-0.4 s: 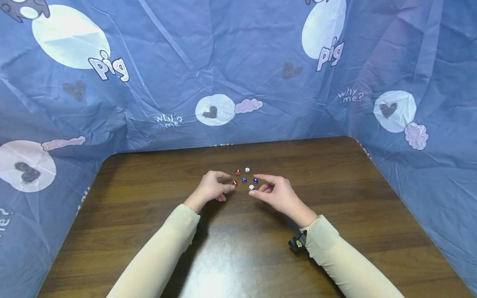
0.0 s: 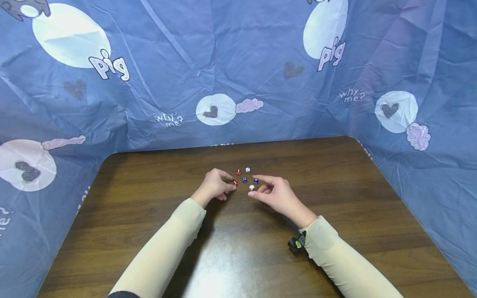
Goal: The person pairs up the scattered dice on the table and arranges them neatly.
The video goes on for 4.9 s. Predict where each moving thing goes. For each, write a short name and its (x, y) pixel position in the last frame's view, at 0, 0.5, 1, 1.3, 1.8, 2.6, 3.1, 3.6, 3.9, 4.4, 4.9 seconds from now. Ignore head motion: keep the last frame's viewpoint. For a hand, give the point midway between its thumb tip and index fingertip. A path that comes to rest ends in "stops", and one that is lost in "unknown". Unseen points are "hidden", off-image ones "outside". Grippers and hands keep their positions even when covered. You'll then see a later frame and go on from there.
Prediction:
red die: (235, 183) (236, 183) (237, 192) (239, 202) (238, 212) stops
left hand: (233, 182) (235, 183) (235, 194) (237, 203) (237, 213) (236, 212) (234, 215) stops
right hand: (248, 183) (247, 185) (240, 196) (238, 202) (234, 210) (235, 212) (235, 211) (234, 211) (235, 213) (234, 213) (239, 193)

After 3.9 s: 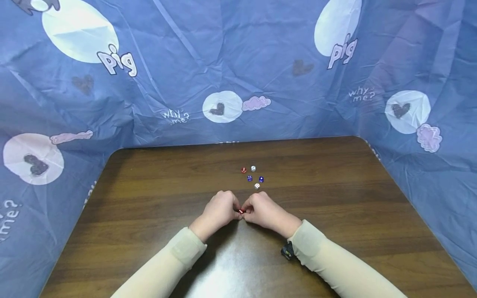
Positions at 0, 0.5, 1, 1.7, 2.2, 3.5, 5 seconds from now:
red die: (244, 170) (244, 170) (244, 170) (243, 170) (242, 170) (249, 184) (245, 212)
right hand: (240, 211) (239, 211) (244, 192) (241, 168) (241, 171) (246, 186) (242, 211)

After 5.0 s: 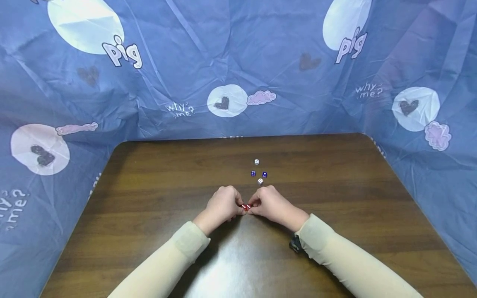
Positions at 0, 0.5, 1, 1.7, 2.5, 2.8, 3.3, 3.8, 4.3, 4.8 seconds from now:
blue die: (253, 173) (253, 173) (253, 173) (253, 173) (253, 173) (254, 173) (252, 173) (244, 183) (242, 196) (243, 197)
left hand: (242, 208) (242, 206) (236, 189) (246, 172) (251, 173) (252, 174) (250, 174) (243, 184) (241, 196) (242, 197)

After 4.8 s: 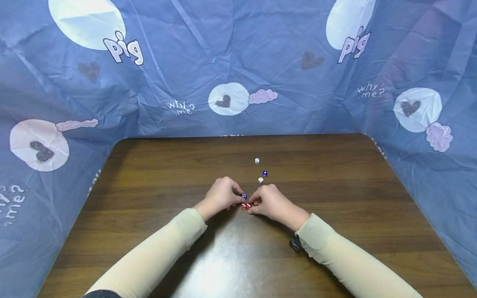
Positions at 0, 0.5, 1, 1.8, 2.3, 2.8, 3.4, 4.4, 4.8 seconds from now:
blue die: (265, 174) (265, 174) (265, 174) (265, 173) (265, 173) (268, 174) (254, 188) (249, 197) (249, 196)
right hand: (245, 206) (255, 199) (266, 178) (260, 174) (261, 174) (263, 174) (251, 189) (245, 196) (245, 195)

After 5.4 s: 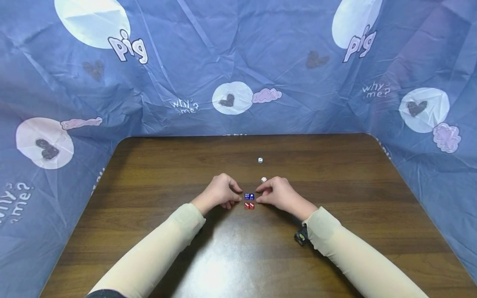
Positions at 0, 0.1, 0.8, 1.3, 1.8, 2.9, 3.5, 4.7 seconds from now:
white die: (260, 161) (260, 161) (260, 161) (260, 161) (261, 160) (250, 170) (246, 185) (247, 184)
left hand: (240, 194) (238, 193) (247, 170) (256, 162) (259, 162) (248, 172) (245, 185) (245, 185)
right hand: (253, 193) (255, 193) (254, 194) (250, 196) (250, 196) (250, 195) (250, 195) (259, 179)

